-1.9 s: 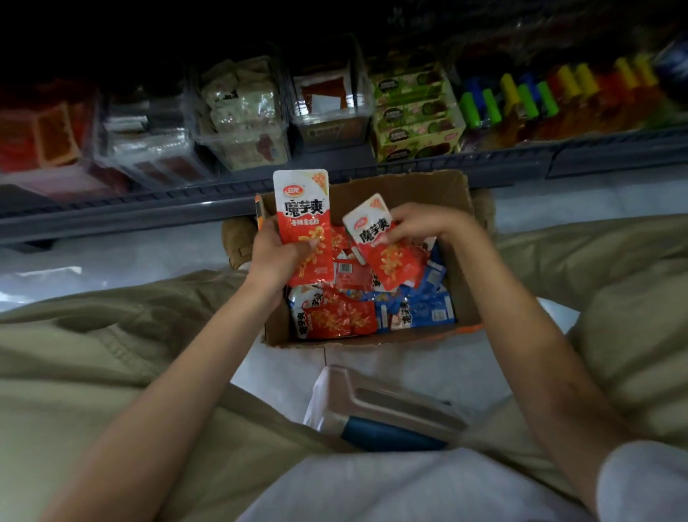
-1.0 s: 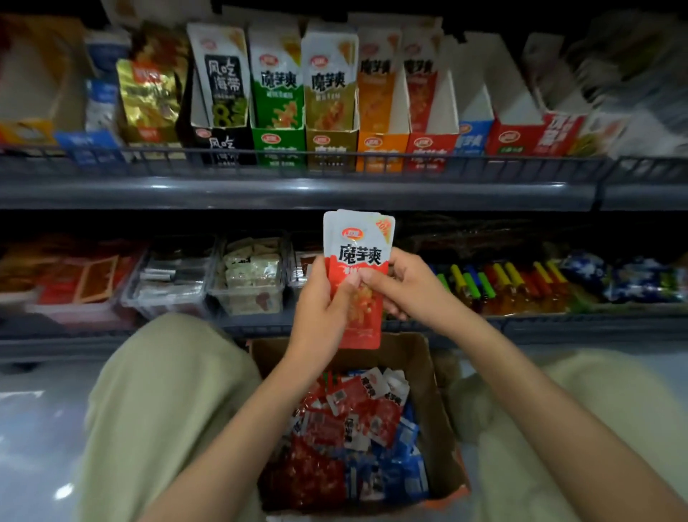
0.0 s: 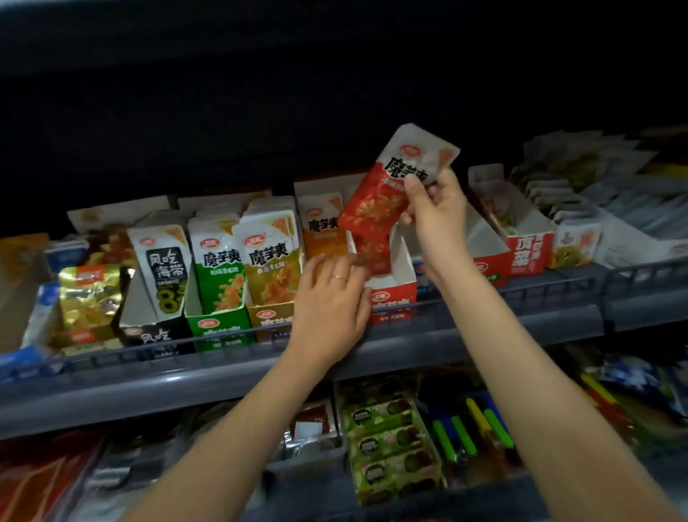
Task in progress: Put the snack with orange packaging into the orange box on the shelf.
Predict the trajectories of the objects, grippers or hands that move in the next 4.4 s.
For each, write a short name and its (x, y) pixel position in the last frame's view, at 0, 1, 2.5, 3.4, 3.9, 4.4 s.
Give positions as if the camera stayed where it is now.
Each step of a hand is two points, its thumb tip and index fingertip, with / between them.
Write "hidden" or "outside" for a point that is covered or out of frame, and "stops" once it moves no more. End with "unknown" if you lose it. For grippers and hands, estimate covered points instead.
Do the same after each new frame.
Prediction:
red and white konjac snack packet: (396, 183) (371, 234) (368, 226) (368, 240) stops
left hand: (365, 282)/(359, 276) (366, 294)/(360, 289) (366, 300)/(360, 287) (332, 446)/(343, 422) outside outside
right hand: (409, 176)/(412, 174) (372, 221)/(379, 186) (378, 260)/(363, 241) (392, 325)/(371, 326) outside outside

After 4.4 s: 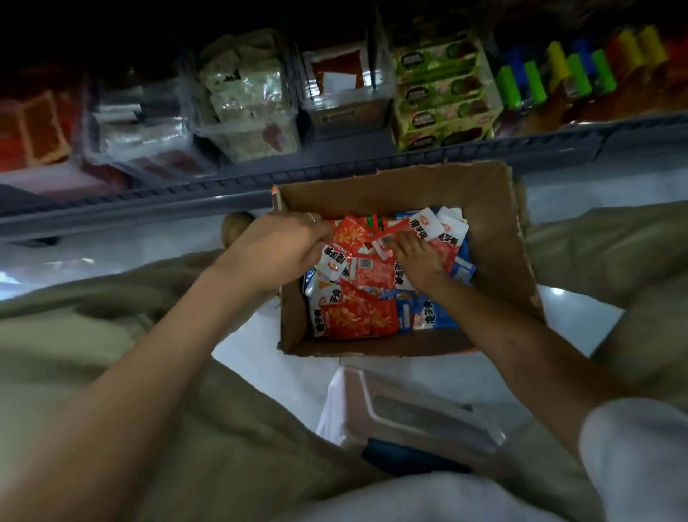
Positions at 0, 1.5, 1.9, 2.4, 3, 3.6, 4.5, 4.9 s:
red and white konjac snack packet: (406, 234) (288, 234) (302, 185) (354, 79) hidden hidden hidden hidden
red and white konjac snack packet: (344, 311) (338, 307) (380, 266) (412, 108) (603, 5) outside outside hidden
left hand: (328, 237)/(325, 236) (292, 245)/(281, 231) (312, 197)/(308, 189) (362, 91)/(381, 83) (565, 35)/outside outside outside unknown
right hand: (407, 260)/(394, 230) (351, 305)/(344, 297) (403, 248)/(398, 246) (432, 155)/(442, 144) outside outside outside unknown

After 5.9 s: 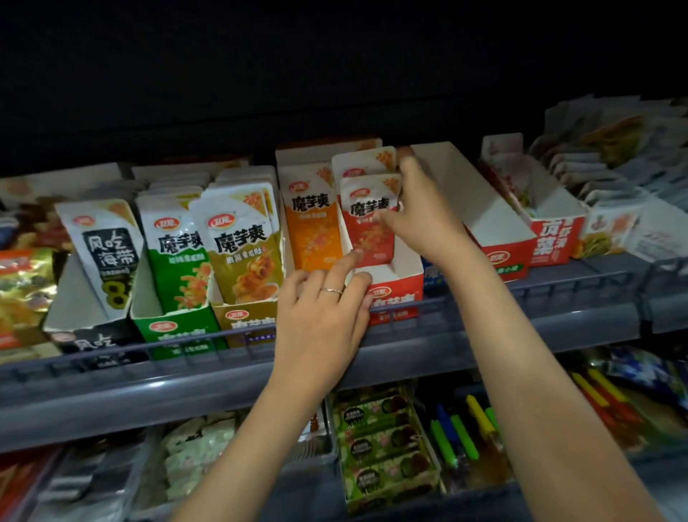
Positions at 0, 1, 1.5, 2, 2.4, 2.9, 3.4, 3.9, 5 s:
left hand: (363, 285)/(359, 276) (365, 284)/(359, 278) (365, 287)/(360, 279) (327, 415)/(334, 405) outside outside outside outside outside
right hand: (373, 208)/(383, 161) (374, 224)/(343, 193) (389, 246)/(344, 210) (342, 295)/(310, 308) outside outside outside outside outside

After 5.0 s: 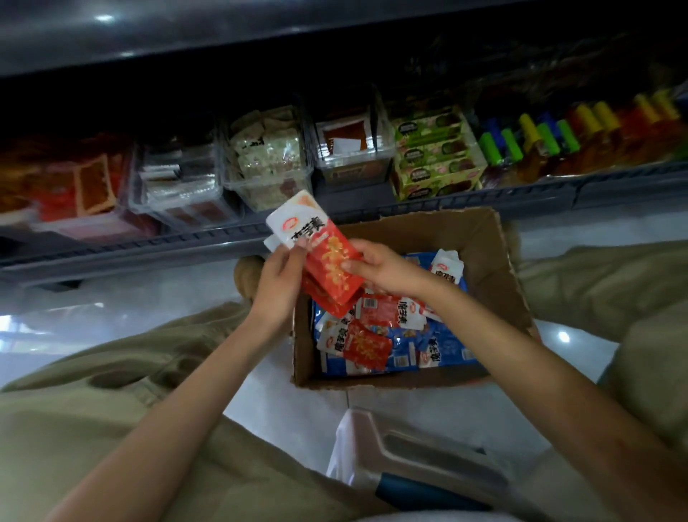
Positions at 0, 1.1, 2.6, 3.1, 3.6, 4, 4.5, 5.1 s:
red and white konjac snack packet: (319, 249) (402, 89) outside outside outside outside outside outside
left hand: (303, 239)/(317, 245) (390, 29)/outside outside outside outside outside outside outside
right hand: (342, 264)/(334, 256) (429, 112)/(409, 89) outside outside outside outside outside outside

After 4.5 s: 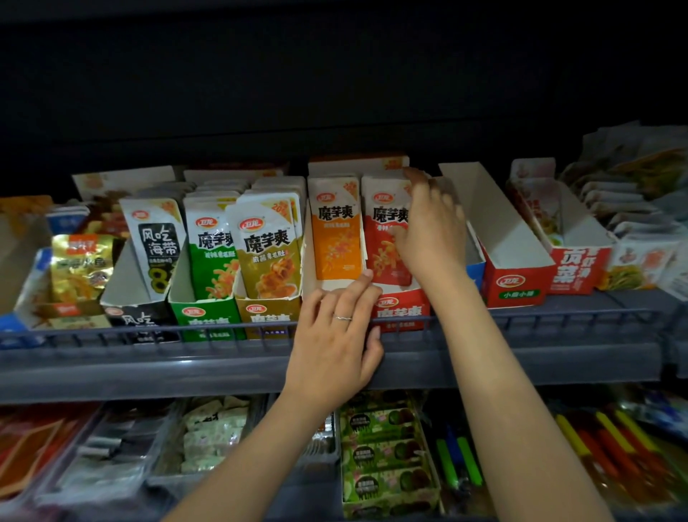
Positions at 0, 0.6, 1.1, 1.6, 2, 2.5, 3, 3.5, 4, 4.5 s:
red and white konjac snack packet: (388, 228) (391, 228) (387, 228) (391, 227) (389, 231) (377, 252) hidden hidden hidden hidden
left hand: (376, 320)/(370, 282) (376, 321)/(372, 284) (377, 321)/(372, 281) (378, 322)/(373, 282) (377, 326)/(372, 286) outside/(294, 479) outside outside outside outside
right hand: (396, 223)/(412, 175) (410, 213)/(433, 172) (398, 235)/(375, 222) (408, 235)/(369, 205) (414, 232)/(376, 210) (333, 475)/(319, 480) outside outside outside outside

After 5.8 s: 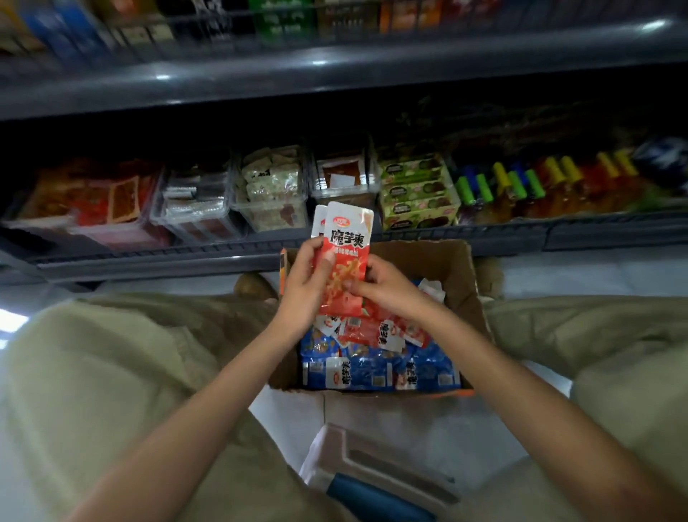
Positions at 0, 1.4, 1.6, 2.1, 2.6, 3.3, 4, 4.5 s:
red and white konjac snack packet: (345, 258) outside outside outside outside stops
left hand: (334, 255)/(336, 243) outside outside outside outside outside stops
right hand: (337, 282)/(338, 264) outside outside outside outside outside outside outside

